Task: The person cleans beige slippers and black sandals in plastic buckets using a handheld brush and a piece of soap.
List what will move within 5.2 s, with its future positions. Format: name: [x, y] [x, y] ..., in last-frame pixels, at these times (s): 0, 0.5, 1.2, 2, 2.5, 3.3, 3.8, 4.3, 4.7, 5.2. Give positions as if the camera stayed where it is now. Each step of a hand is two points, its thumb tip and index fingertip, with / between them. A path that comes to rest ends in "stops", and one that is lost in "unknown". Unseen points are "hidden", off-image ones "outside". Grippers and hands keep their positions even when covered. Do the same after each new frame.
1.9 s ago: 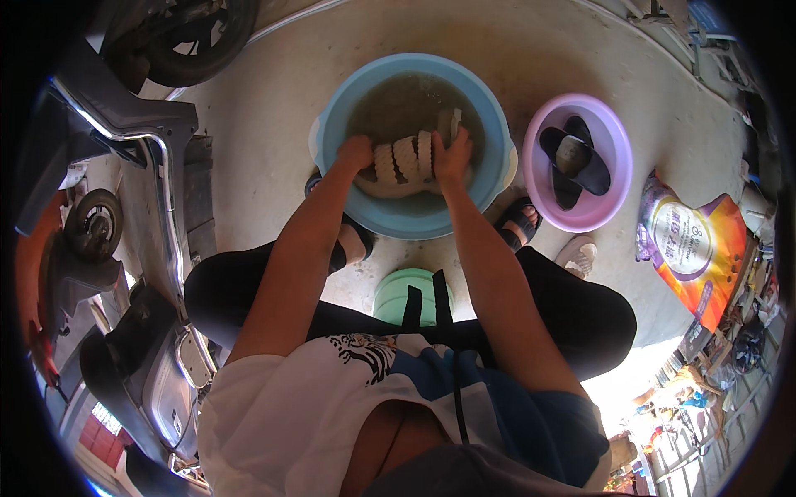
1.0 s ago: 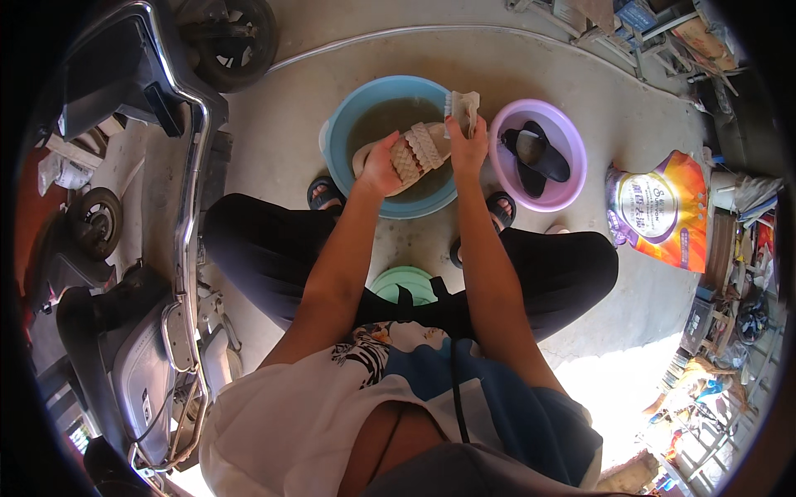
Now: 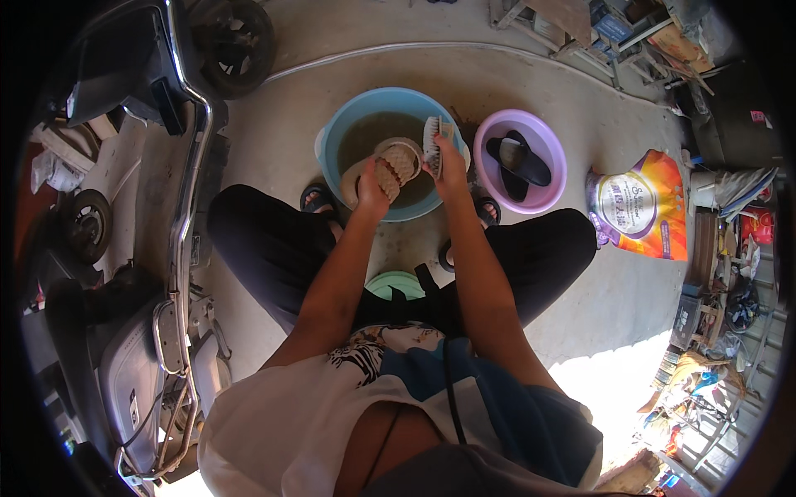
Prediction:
beige woven-strap slipper: [383, 170] [393, 170] [397, 167] [393, 146] [388, 158] [397, 158] [398, 151] [390, 152] [394, 170] [391, 145]
handheld scrub brush: [437, 142] [424, 140] [417, 145] [382, 166] [393, 169] [394, 175] [401, 170] [398, 148] [402, 140] [428, 201]
left hand: [368, 158]/[388, 156] [358, 153]/[404, 147] [359, 142]/[408, 137] [361, 147]/[393, 141] [371, 156]/[395, 150] [356, 151]/[398, 146] [352, 146]/[399, 138] [365, 144]/[399, 142] [392, 153]/[419, 152] [345, 135]/[399, 128]
right hand: [435, 138]/[426, 138] [433, 134]/[419, 136] [424, 144]/[411, 143] [376, 185]/[396, 159] [383, 179]/[399, 158] [389, 191]/[404, 169] [394, 185]/[407, 162] [394, 170]/[404, 147] [398, 158]/[414, 139] [420, 211]/[437, 192]

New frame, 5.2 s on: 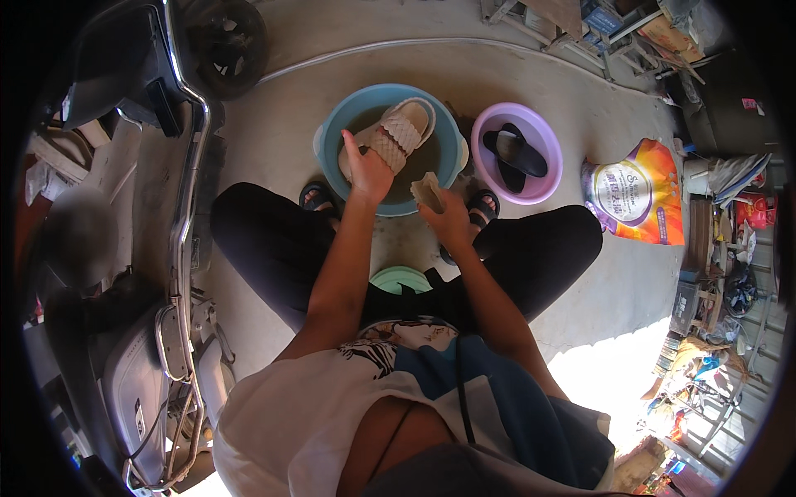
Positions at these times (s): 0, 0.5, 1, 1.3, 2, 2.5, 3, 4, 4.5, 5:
beige woven-strap slipper: [389, 139] [385, 141] [380, 148] [404, 141] [395, 137] [395, 132] [385, 139] [386, 154] [376, 152] [388, 151]
handheld scrub brush: [428, 194] [425, 154] [401, 117] [397, 155] [394, 163] [446, 158] [425, 134] [423, 116] [400, 126] [418, 120]
left hand: [344, 131]/[396, 122] [377, 141]/[396, 132] [413, 159]/[413, 143] [360, 138]/[403, 133] [340, 142]/[390, 131] [337, 131]/[385, 116] [371, 133]/[393, 124] [405, 145]/[411, 133] [411, 156]/[404, 140] [418, 160]/[413, 141]
right hand: [420, 204]/[436, 184] [418, 171]/[439, 147] [393, 131]/[414, 111] [394, 171]/[412, 148] [388, 180]/[403, 157] [433, 167]/[453, 152] [415, 143]/[426, 125] [411, 127]/[431, 109] [396, 141]/[412, 121] [403, 138]/[421, 121]

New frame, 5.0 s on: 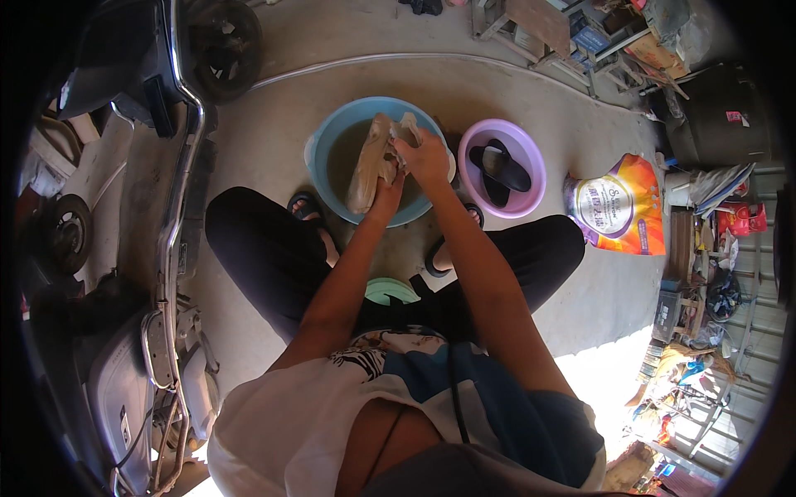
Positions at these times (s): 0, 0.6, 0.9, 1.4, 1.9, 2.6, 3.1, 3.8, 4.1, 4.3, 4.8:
beige woven-strap slipper: [374, 163] [377, 152] [387, 156] [390, 153] [387, 161] [382, 149] [391, 144] [391, 151] [384, 150] stops
handheld scrub brush: [405, 133] [459, 117] [447, 145] [387, 178] [383, 177] [431, 164] [386, 172] [375, 133] [387, 180] [390, 150] [438, 182]
left hand: [404, 172]/[400, 153] [404, 165]/[401, 148] [374, 147]/[398, 137] [372, 153]/[392, 147] [365, 159]/[387, 152] [355, 142]/[376, 130] [362, 150]/[378, 141] [368, 154]/[384, 146] [366, 154]/[385, 147] [374, 155]/[392, 147] [354, 144]/[370, 137]
right hand: [391, 150]/[408, 133] [443, 122]/[468, 115] [434, 151]/[451, 138] [380, 194]/[397, 165] [375, 187]/[395, 165] [417, 172]/[435, 157] [381, 190]/[398, 163] [372, 152]/[388, 124] [382, 198]/[396, 170] [383, 164]/[404, 140] [429, 191]/[450, 178]

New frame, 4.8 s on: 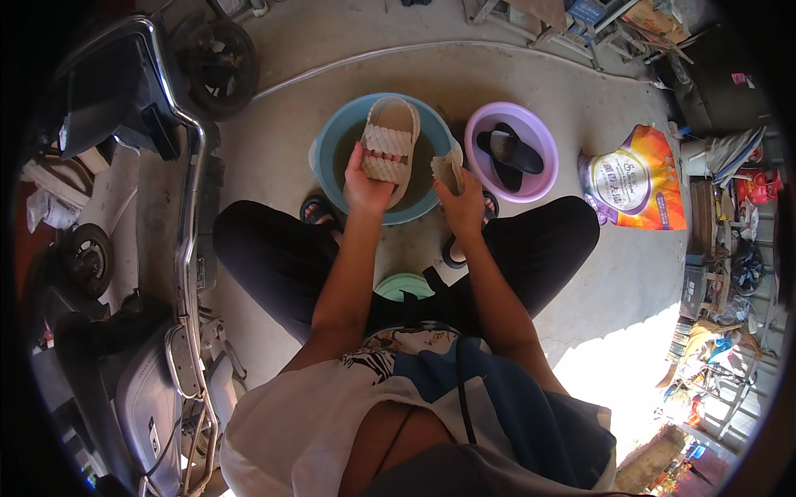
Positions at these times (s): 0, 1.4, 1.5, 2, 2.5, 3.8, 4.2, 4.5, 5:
beige woven-strap slipper: [388, 147] [381, 154] [376, 154] [388, 163] [381, 153] [373, 150] [387, 164] [389, 165] [384, 156]
handheld scrub brush: [446, 173] [430, 182] [426, 182] [434, 162] [423, 172] [412, 171] [417, 166] [418, 165] [428, 160]
left hand: [357, 143]/[373, 134] [350, 148]/[360, 140] [349, 150]/[358, 141] [359, 160]/[369, 153] [360, 152]/[372, 148] [358, 168]/[340, 156] [368, 178]/[363, 176] [380, 179]/[370, 175] [384, 174]/[389, 173]
right hand: [438, 183]/[458, 167] [421, 183]/[432, 177] [415, 186]/[425, 180] [427, 149]/[436, 153] [414, 165]/[429, 167] [402, 167]/[415, 164] [411, 156]/[417, 159] [414, 153]/[415, 156] [420, 157]/[425, 156]

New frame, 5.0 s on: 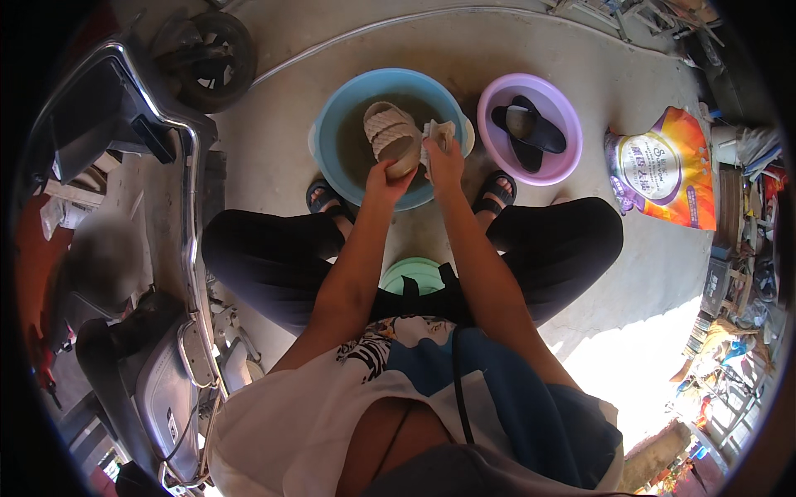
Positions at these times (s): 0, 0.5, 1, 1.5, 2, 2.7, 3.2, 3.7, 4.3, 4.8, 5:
beige woven-strap slipper: [392, 137] [375, 130] [387, 130] [396, 132] [366, 139] [375, 133] [375, 140] [392, 128] [397, 120] [409, 124] [413, 129]
handheld scrub brush: [438, 142] [426, 148] [435, 133] [458, 116] [422, 147] [415, 130] [418, 136] [435, 162] [416, 160] [446, 159] [451, 158]
left hand: [392, 156]/[398, 154] [397, 154]/[406, 147] [408, 160]/[420, 158] [412, 159]/[427, 159] [383, 150]/[402, 149] [395, 157]/[406, 152] [398, 167]/[406, 166] [388, 157]/[384, 160] [392, 153]/[390, 155] [394, 159]/[376, 157] [403, 158]/[388, 158]
right hand: [427, 139]/[435, 136] [411, 159]/[437, 140] [422, 142]/[445, 130] [444, 119]/[458, 117] [414, 153]/[429, 136] [402, 143]/[423, 124] [407, 151]/[427, 137] [426, 174]/[435, 167] [413, 176]/[427, 158] [434, 170]/[451, 165] [440, 165]/[456, 160]

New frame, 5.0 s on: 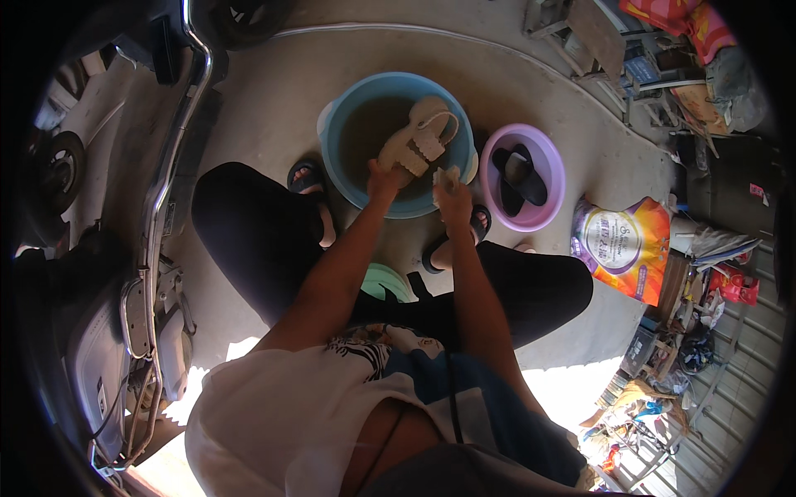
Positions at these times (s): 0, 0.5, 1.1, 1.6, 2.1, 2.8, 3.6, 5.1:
beige woven-strap slipper: [418, 142] [400, 148] [398, 143] [378, 138] [376, 140] [396, 168] [413, 159] [418, 142]
handheld scrub brush: [445, 181] [425, 179] [419, 175] [412, 171] [402, 172] [427, 126] [426, 150] [483, 108]
left hand: [400, 166]/[383, 161] [381, 172]/[369, 167] [372, 142]/[371, 128] [391, 132]/[392, 119] [387, 145]/[383, 132] [410, 161]/[412, 139] [419, 154]/[417, 133] [431, 168]/[429, 129]
right hand: [435, 184]/[448, 184] [416, 181]/[428, 180] [408, 178]/[418, 176] [402, 171]/[412, 173] [392, 173]/[404, 174] [414, 139]/[436, 126] [414, 167]/[437, 144] [472, 123]/[481, 111]

